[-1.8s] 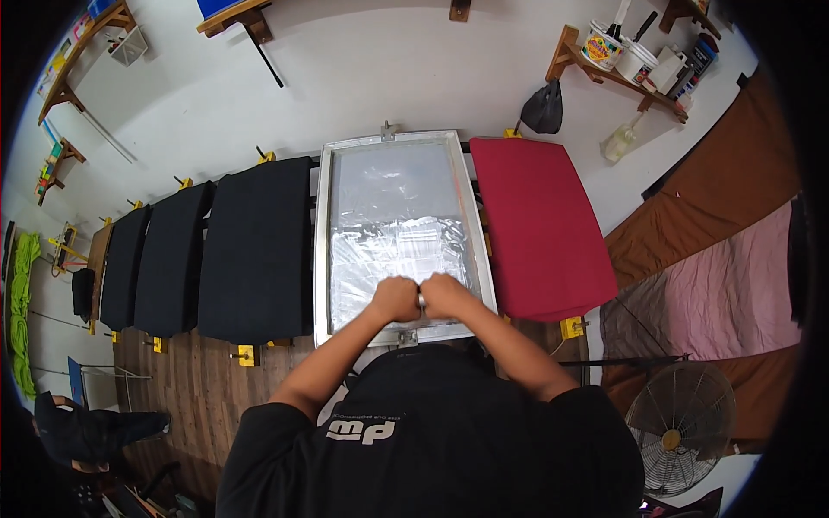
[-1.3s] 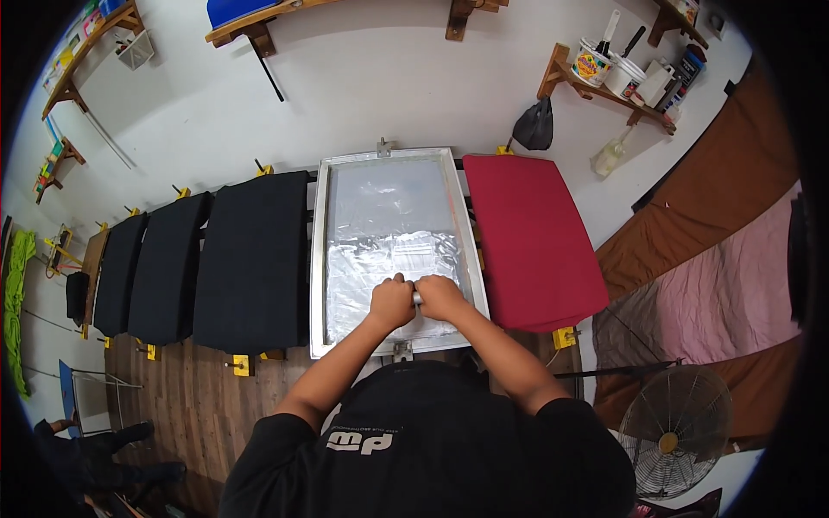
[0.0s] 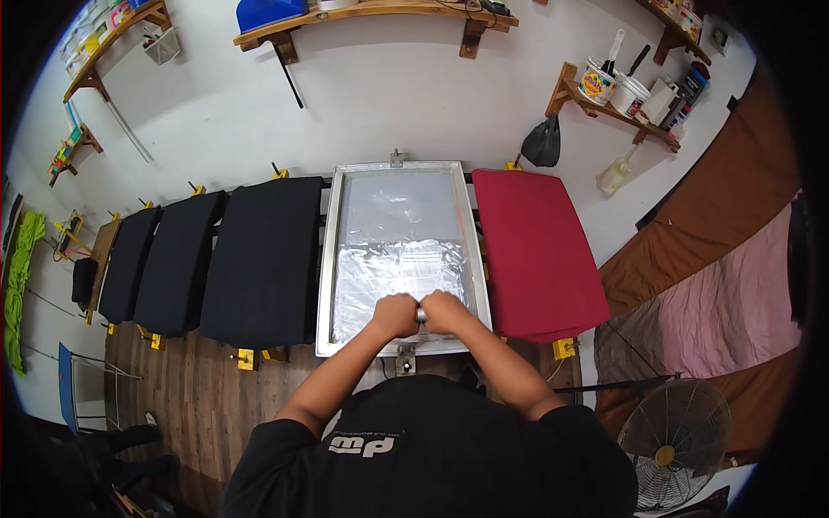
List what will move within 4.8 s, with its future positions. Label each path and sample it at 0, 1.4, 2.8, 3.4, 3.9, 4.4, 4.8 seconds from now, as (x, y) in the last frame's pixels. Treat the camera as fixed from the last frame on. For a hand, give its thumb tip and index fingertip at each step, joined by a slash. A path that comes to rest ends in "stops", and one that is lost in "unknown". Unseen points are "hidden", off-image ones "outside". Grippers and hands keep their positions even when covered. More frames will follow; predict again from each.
metal-handled squeegee: (421, 315) (423, 307) (422, 309) (424, 307) (421, 332) (421, 323) (422, 296)
left hand: (410, 322)/(411, 316) (410, 316)/(409, 311) (414, 316)/(409, 311) (413, 315)/(409, 311) (413, 336)/(406, 333) (413, 321)/(410, 314) (411, 305)/(408, 301)
right hand: (432, 322)/(429, 316) (432, 315)/(431, 310) (433, 315)/(431, 311) (432, 315)/(432, 309) (432, 334)/(432, 329) (428, 322)/(426, 313) (432, 305)/(431, 301)

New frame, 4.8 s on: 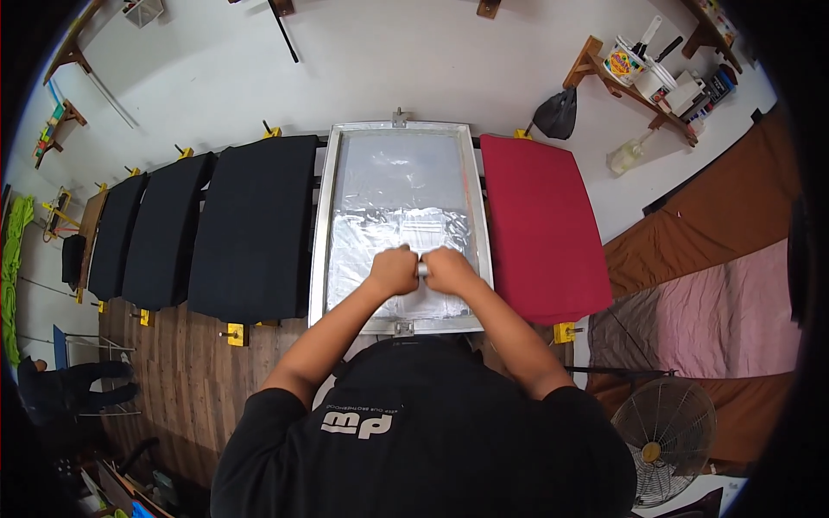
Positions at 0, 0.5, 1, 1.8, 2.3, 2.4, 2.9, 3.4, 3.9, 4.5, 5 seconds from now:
metal-handled squeegee: (422, 269) (420, 311) (421, 303) (421, 304) (420, 283) (420, 302) (422, 266) (421, 317) (425, 315) (413, 317) (408, 317)
left hand: (411, 279)/(407, 274) (413, 318)/(406, 311) (412, 299)/(413, 292) (413, 310)/(408, 303) (415, 286)/(411, 280) (413, 303)/(411, 295) (412, 271)/(409, 266) (411, 322)/(408, 312) (415, 322)/(412, 312) (411, 325)/(408, 310) (409, 324)/(402, 312)
right hand: (433, 280)/(432, 275) (430, 316)/(431, 308) (430, 302)/(427, 290) (431, 310)/(430, 303) (429, 287)/(428, 280) (429, 303)/(428, 295) (430, 273)/(429, 267) (430, 324)/(430, 317) (429, 323)/(430, 313) (424, 323)/(424, 317) (422, 325)/(421, 318)

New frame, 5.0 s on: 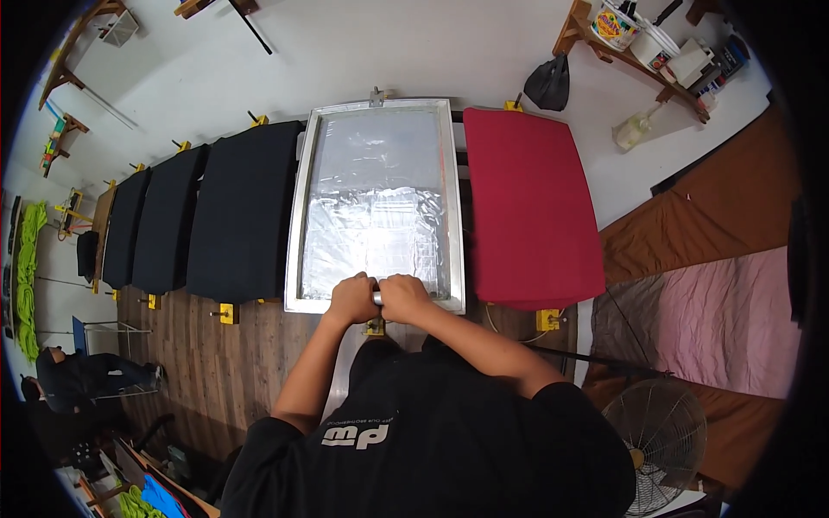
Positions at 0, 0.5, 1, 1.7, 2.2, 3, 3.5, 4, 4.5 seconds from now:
metal-handled squeegee: (377, 298) (387, 300) (392, 259) (390, 259) (393, 275) (392, 258) (393, 266) (393, 285) (392, 264)
left hand: (378, 305)/(372, 292) (383, 304)/(379, 293) (383, 275)/(378, 267) (382, 268)/(380, 260) (386, 289)/(378, 280) (384, 269)/(379, 264) (382, 276)/(379, 270) (385, 292)/(380, 282) (385, 269)/(382, 259)
right hand: (390, 306)/(390, 299) (392, 307)/(397, 298) (400, 271)/(403, 264) (397, 269)/(398, 261) (403, 286)/(403, 279) (400, 271)/(400, 262) (402, 276)/(402, 268) (399, 291)/(400, 282) (396, 269)/(398, 261)

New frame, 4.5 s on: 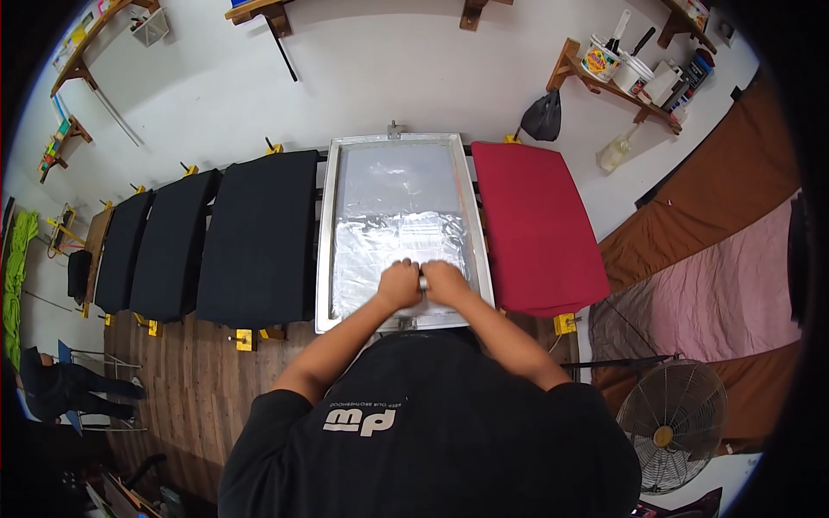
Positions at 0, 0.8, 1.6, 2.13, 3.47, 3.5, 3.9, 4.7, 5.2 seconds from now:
metal-handled squeegee: (422, 282) (421, 284) (420, 305) (417, 269) (422, 263) (422, 262) (421, 301) (423, 290) (421, 299)
left hand: (416, 288)/(412, 279) (411, 292)/(406, 289) (411, 307)/(409, 300) (408, 278)/(405, 274) (410, 272)/(408, 269) (410, 273)/(408, 269) (412, 310)/(408, 305) (412, 299)/(408, 295) (411, 304)/(409, 298)
right hand: (427, 287)/(428, 279) (432, 293)/(430, 287) (430, 308)/(429, 300) (430, 276)/(428, 270) (431, 269)/(428, 263) (431, 270)/(429, 265) (430, 309)/(431, 302) stops

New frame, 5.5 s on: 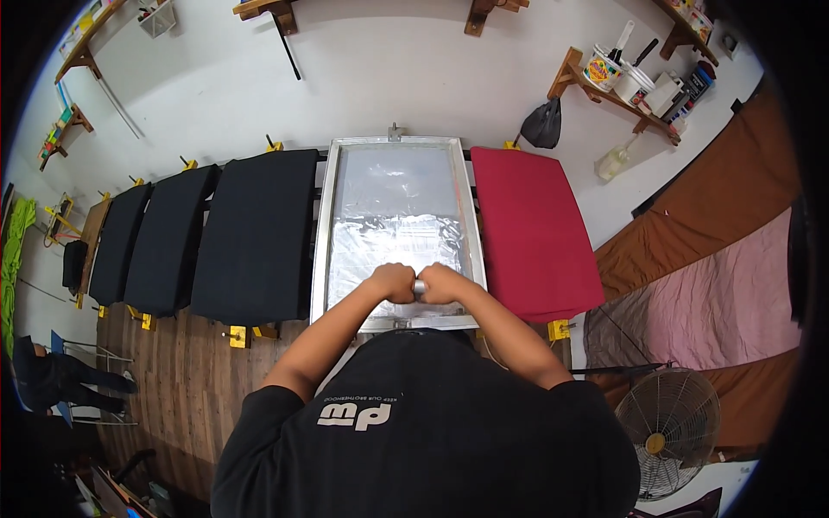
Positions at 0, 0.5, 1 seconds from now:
metal-handled squeegee: (418, 286) (417, 303) (416, 283)

